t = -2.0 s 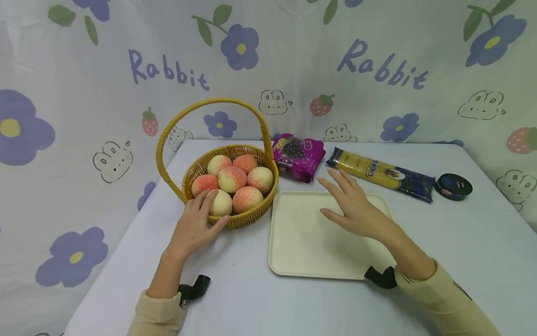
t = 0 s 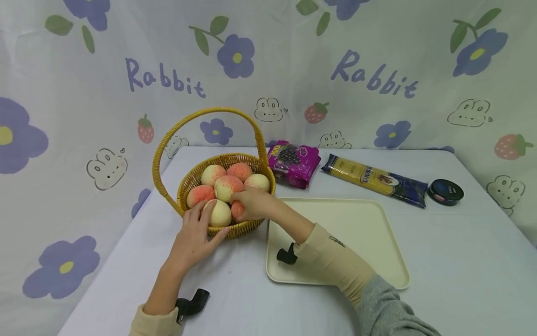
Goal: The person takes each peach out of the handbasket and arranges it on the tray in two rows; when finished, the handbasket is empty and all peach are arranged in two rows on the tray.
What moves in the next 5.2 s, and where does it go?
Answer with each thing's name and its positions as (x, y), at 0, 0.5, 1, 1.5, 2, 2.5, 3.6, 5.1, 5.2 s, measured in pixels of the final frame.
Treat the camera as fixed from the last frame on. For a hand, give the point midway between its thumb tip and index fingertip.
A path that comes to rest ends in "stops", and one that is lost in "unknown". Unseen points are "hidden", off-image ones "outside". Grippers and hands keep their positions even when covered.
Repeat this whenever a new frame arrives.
pink and cream peach: (239, 210) (241, 205) (241, 201) (242, 199) (246, 197) (256, 194) (310, 187) (363, 208) (362, 208)
right hand: (228, 213) (227, 209) (227, 205) (226, 204) (230, 201) (243, 200) (297, 190) (351, 203) (351, 204)

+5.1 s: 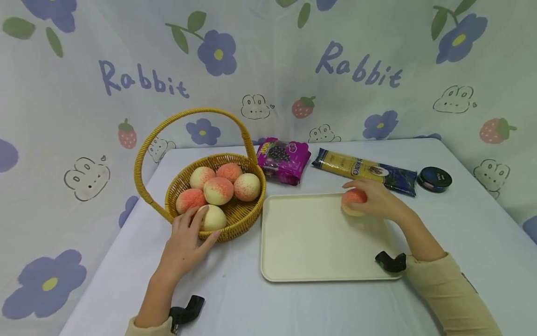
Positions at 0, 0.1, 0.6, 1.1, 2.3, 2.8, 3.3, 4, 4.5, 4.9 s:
right hand: (343, 198) (343, 198) (343, 198) (338, 196) (286, 197) (257, 196) (239, 199) (213, 185) (208, 186) (196, 187)

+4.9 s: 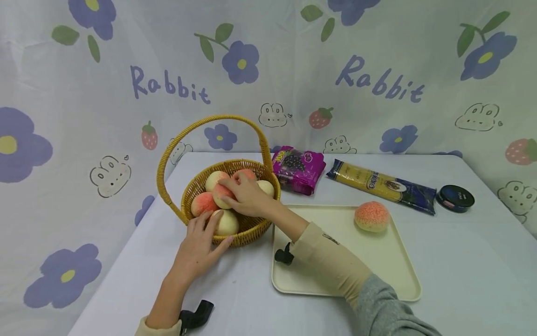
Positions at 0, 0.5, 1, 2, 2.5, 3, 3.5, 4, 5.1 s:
pink and cream peach: (225, 194) (221, 193) (223, 194) (226, 193) (237, 193) (256, 194) (280, 195) (306, 202) (333, 211)
right hand: (213, 191) (206, 196) (207, 196) (209, 200) (222, 199) (243, 201) (266, 205) (293, 212) (321, 218)

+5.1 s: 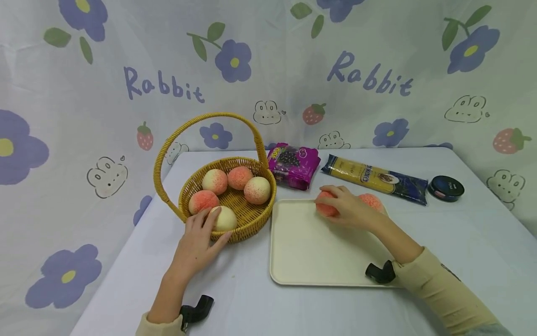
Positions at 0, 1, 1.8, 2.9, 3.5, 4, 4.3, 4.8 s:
right hand: (317, 212) (314, 209) (282, 202) (240, 200) (241, 200) (241, 199) (240, 197) (234, 200)

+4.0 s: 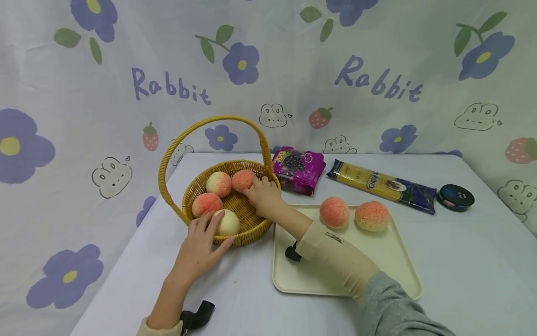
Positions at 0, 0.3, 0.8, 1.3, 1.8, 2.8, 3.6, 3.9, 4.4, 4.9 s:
pink and cream peach: (260, 197) (260, 196) (254, 196) (252, 193) (249, 189) (260, 188) (286, 194) (293, 197) (300, 204) (303, 210)
right hand: (245, 202) (244, 201) (238, 203) (236, 198) (233, 194) (245, 193) (272, 196) (279, 198) (287, 206) (289, 212)

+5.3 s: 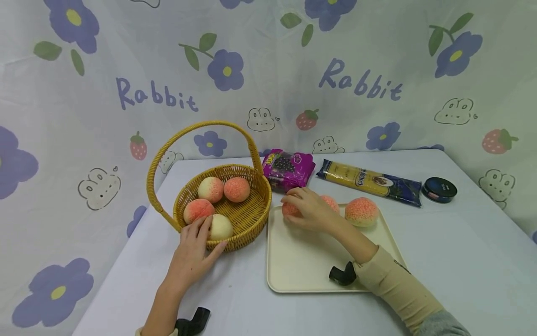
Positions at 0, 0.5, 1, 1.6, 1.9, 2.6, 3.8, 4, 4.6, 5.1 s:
pink and cream peach: (219, 227) (219, 227) (219, 227) (219, 227) (219, 227) (218, 226) (230, 224) (231, 223) (240, 216) (244, 213)
right hand: (280, 211) (274, 210) (248, 213) (225, 221) (218, 229) (208, 235) (217, 226) (212, 229) (228, 220) (229, 215)

